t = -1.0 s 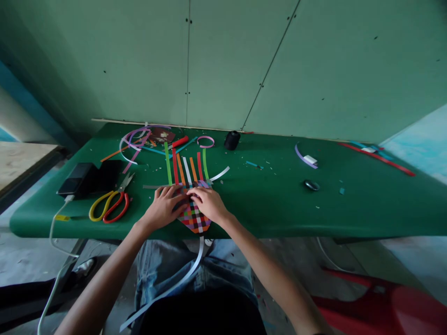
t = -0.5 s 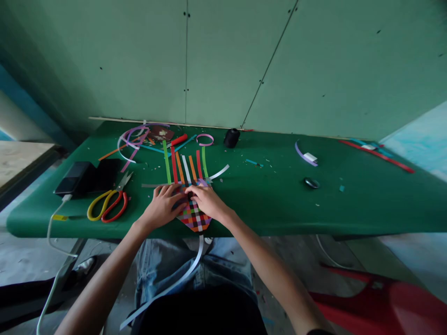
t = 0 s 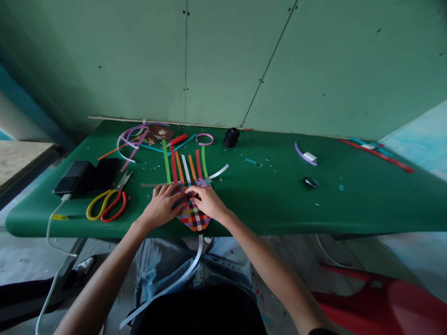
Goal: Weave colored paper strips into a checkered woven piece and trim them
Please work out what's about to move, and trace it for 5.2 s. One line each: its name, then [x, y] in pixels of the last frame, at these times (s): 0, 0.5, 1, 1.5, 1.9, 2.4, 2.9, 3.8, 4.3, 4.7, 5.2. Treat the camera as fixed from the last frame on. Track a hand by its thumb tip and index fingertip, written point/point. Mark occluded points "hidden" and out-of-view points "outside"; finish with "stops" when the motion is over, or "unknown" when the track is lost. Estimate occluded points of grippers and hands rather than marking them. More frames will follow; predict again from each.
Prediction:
multicolored checkered woven piece: [191, 199] [191, 200] [191, 200] [191, 199] [191, 199] [192, 200] [193, 200] [191, 200] [179, 199] [177, 202] [176, 203]
left hand: [185, 203]/[187, 195] [185, 202]/[187, 194] [185, 203]/[188, 195] [185, 203]/[188, 194] [185, 203]/[187, 194] [186, 204]/[187, 191] [186, 203]/[188, 189] [182, 202]/[185, 187] [172, 195]/[173, 194] [168, 186]/[168, 186] [117, 201]/[109, 193]
right hand: [191, 198]/[182, 192] [192, 195]/[183, 188] [192, 195]/[181, 190] [190, 196]/[184, 193] [191, 194]/[182, 191] [193, 197]/[185, 192] [192, 198]/[184, 186] [187, 196]/[181, 195] [179, 194]/[171, 194] [168, 194]/[167, 191] [168, 189]/[169, 198]

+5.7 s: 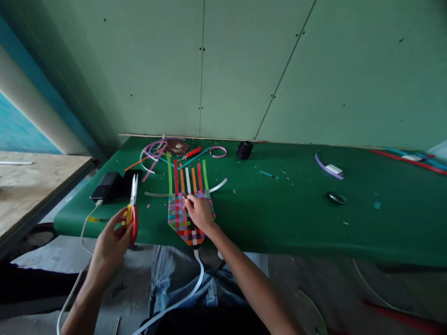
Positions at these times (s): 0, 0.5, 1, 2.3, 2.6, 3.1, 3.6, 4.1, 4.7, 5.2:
scissors with yellow and red handles: [133, 214] [160, 225] [175, 225] [191, 218] stops
left hand: [135, 221]/[129, 209] [162, 229]/[157, 215] [175, 229]/[167, 213] [189, 215]/[185, 215] [189, 215]/[186, 215] [190, 214]/[184, 210] [182, 215]/[184, 214] [183, 217]/[186, 215] [185, 215]/[187, 213] [184, 215]/[186, 209]
right hand: [185, 199]/[184, 206] [183, 199]/[179, 202] [186, 196]/[184, 199] [195, 197]/[191, 199] stops

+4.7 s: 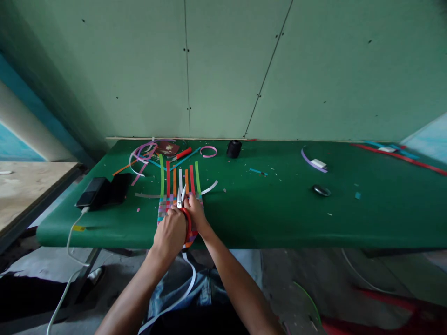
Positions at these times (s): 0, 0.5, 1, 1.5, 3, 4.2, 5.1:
multicolored checkered woven piece: [180, 215] [181, 215] [181, 215] [181, 215] [189, 206] stops
scissors with yellow and red handles: [182, 218] [182, 217] [181, 213] [180, 215] [117, 219] stops
left hand: [175, 217]/[178, 215] [174, 216]/[176, 211] [182, 212]/[177, 212] [173, 215]/[176, 205] [182, 222]/[182, 212] [188, 227]/[188, 218] [191, 228]/[193, 217]

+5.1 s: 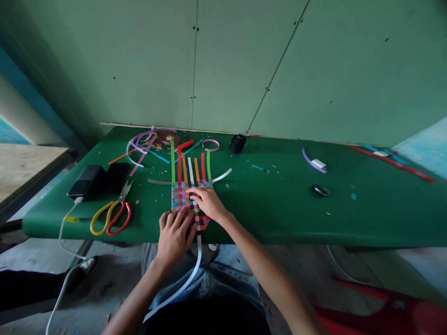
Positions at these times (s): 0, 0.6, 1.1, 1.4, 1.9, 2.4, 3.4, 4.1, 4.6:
left hand: [193, 223]/[195, 212] [193, 224]/[195, 212] [193, 225]/[195, 212] [193, 224]/[195, 212] [193, 225]/[195, 212] [193, 225]/[195, 213] [194, 224]/[193, 211] [189, 212]/[190, 201] [192, 214]/[190, 196]
right hand: [191, 195]/[184, 192] [192, 198]/[186, 195] [190, 195]/[185, 194] [189, 195]/[185, 194] [189, 196]/[185, 194] [192, 195]/[184, 191] [192, 208]/[190, 201] [196, 206]/[195, 209] [196, 209]/[194, 212]

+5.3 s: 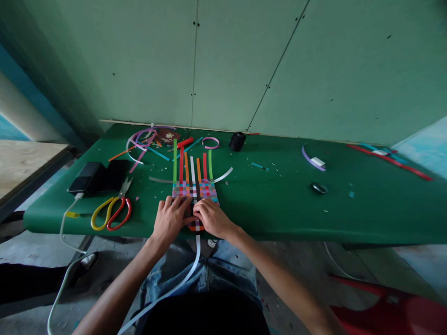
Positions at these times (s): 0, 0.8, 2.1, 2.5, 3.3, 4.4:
multicolored checkered woven piece: [195, 200] [194, 198] [195, 202] [195, 209] [196, 215] [196, 206]
left hand: [192, 212]/[191, 198] [195, 215]/[192, 195] [195, 223]/[189, 206] [188, 238]/[191, 241] [194, 235]/[195, 233] [197, 229]/[197, 228]

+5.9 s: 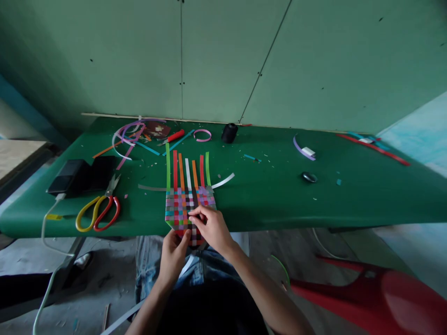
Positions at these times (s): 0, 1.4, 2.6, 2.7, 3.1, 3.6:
right hand: [192, 217]/[190, 216] [190, 216]/[188, 218] [192, 231]/[189, 234] [192, 231]/[190, 234] [194, 221]/[185, 219] [193, 226]/[192, 230]

